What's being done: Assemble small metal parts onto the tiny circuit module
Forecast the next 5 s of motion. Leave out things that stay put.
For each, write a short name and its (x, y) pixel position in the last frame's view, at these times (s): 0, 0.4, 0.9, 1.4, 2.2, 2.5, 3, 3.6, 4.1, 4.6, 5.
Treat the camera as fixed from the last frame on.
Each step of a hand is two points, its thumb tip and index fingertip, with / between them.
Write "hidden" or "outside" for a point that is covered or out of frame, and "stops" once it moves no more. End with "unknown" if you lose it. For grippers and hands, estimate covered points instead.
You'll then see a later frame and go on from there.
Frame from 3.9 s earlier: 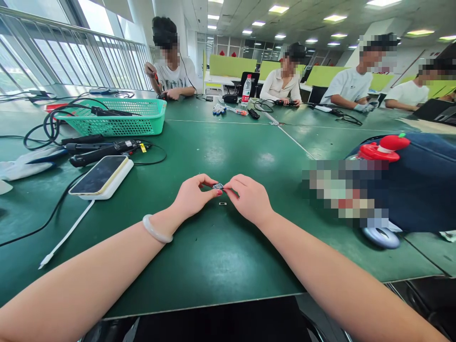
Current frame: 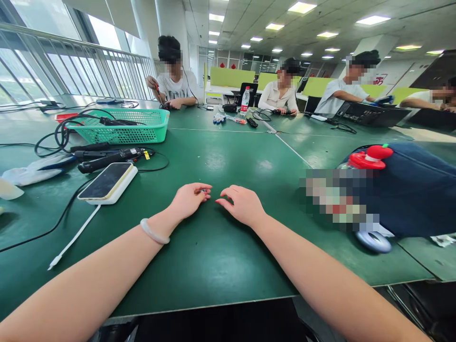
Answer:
tiny circuit module: hidden hidden hidden hidden hidden hidden (214, 196) (217, 195) (218, 196) (208, 190) (208, 186)
left hand: (207, 192)/(212, 188) (157, 183)/(158, 182) (158, 178)/(160, 178) (213, 188)/(215, 188) (210, 190)/(213, 191) (207, 194)/(216, 191) (212, 194)/(219, 188) (218, 201)/(219, 190) (218, 202)/(220, 189) (211, 194)/(213, 187) (212, 189)/(212, 183)
right hand: (217, 200)/(222, 199) (228, 193)/(226, 197) (229, 192)/(227, 197) (219, 207)/(218, 202) (220, 205)/(218, 208) (225, 196)/(217, 196) (222, 196)/(221, 200) (223, 195)/(222, 199) (222, 195)/(220, 200) (221, 207)/(220, 201) (220, 195)/(219, 195)

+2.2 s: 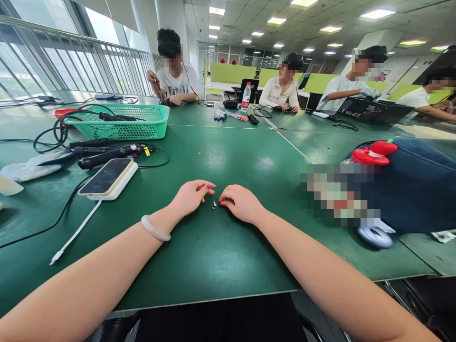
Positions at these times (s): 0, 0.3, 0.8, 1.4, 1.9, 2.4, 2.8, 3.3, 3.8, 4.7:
tiny circuit module: hidden hidden (215, 192) (219, 191) (219, 192) (210, 187) (209, 182) (211, 167) (213, 173) (218, 178)
left hand: (211, 186)/(214, 187) (209, 191)/(217, 188) (214, 190)/(221, 184) (219, 197)/(220, 187) (219, 198)/(222, 186) (213, 190)/(214, 184) (213, 185)/(213, 180) (217, 172)/(216, 164) (219, 177)/(218, 171) (223, 185)/(220, 177)
right hand: (221, 201)/(219, 204) (226, 192)/(218, 193) (224, 192)/(222, 196) (224, 191)/(223, 196) (223, 192)/(222, 196) (222, 203)/(221, 198) (221, 192)/(220, 192) (219, 200)/(214, 194) (216, 203)/(215, 206) (223, 179)/(223, 181)

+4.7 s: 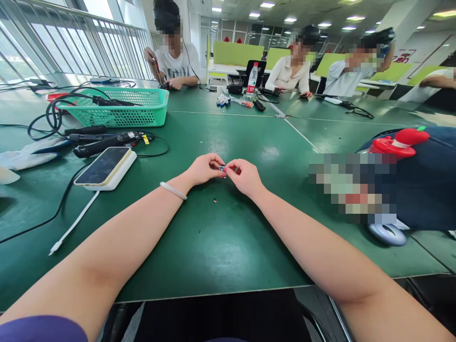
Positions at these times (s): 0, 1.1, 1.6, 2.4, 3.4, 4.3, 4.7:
right hand: (227, 169)/(226, 171) (215, 204)/(212, 202) (227, 184)/(222, 186) (229, 172)/(221, 166) (230, 171)/(221, 164) (226, 172)/(225, 161) (224, 172)/(224, 164)

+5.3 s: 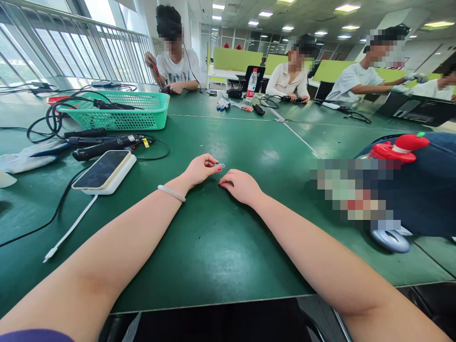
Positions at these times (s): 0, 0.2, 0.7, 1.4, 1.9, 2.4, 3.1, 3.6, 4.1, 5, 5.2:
tiny circuit module: (220, 165) (221, 168) (222, 168) (222, 166) (223, 168) (221, 165) (222, 167) (222, 167) (224, 172) stops
small metal clip: hidden (223, 180) (223, 180) (223, 180) (223, 180) hidden hidden (226, 183) (232, 176) hidden hidden
left hand: (224, 169)/(217, 165) (224, 174)/(218, 167) (225, 173)/(218, 168) (225, 172)/(217, 167) (225, 175)/(223, 166) (224, 171)/(221, 164) (225, 172)/(221, 166) (224, 173)/(222, 166) (226, 179)/(222, 171) stops
right hand: (222, 184)/(219, 187) (225, 177)/(223, 178) (226, 170)/(225, 171) (227, 170)/(225, 170) (228, 171)/(224, 167) (223, 179)/(224, 176) (232, 178)/(231, 183) (230, 180)/(229, 184) (238, 174)/(236, 179) (233, 172)/(229, 172) (231, 175)/(228, 173)

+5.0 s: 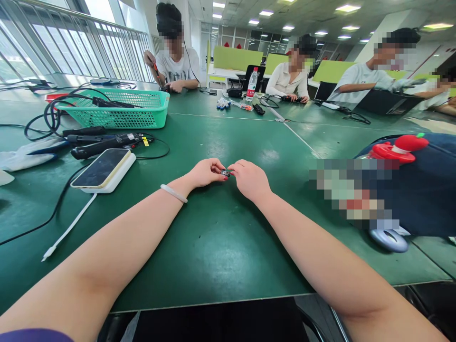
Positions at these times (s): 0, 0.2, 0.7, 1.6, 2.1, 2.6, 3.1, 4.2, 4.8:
left hand: (227, 181)/(223, 172) (227, 179)/(223, 171) (230, 173)/(229, 169) (168, 171)/(166, 169) (183, 164)/(185, 163) (228, 170)/(229, 171) (218, 168)/(221, 168) (224, 181)/(228, 170) (226, 184)/(230, 172)
right hand: (233, 171)/(229, 172) (231, 174)/(228, 172) (226, 176)/(230, 174) (232, 175)/(231, 173) (230, 177)/(227, 176) (223, 189)/(219, 183) (227, 187)/(224, 186) (225, 172)/(229, 178) (225, 174)/(231, 184)

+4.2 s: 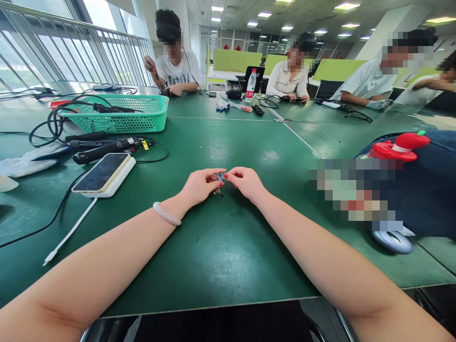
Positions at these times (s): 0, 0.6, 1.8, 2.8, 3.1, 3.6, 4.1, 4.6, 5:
tiny circuit module: (220, 177) (221, 179) (221, 178) (222, 178) (222, 179) (211, 170) (210, 172) (214, 174) (215, 176)
left hand: (223, 183)/(226, 172) (224, 186)/(228, 173) (224, 184)/(227, 168) (226, 183)/(227, 167) (225, 181)/(227, 168) (215, 171)/(217, 168) (209, 176)/(216, 166) (214, 177)/(217, 169) (217, 180)/(217, 173)
right hand: (223, 174)/(228, 180) (223, 176)/(229, 185) (223, 176)/(227, 184) (225, 178)/(225, 182) (226, 174)/(226, 184) (220, 187)/(217, 190) (220, 186)/(219, 190) (217, 189)/(217, 192) (222, 180)/(220, 184)

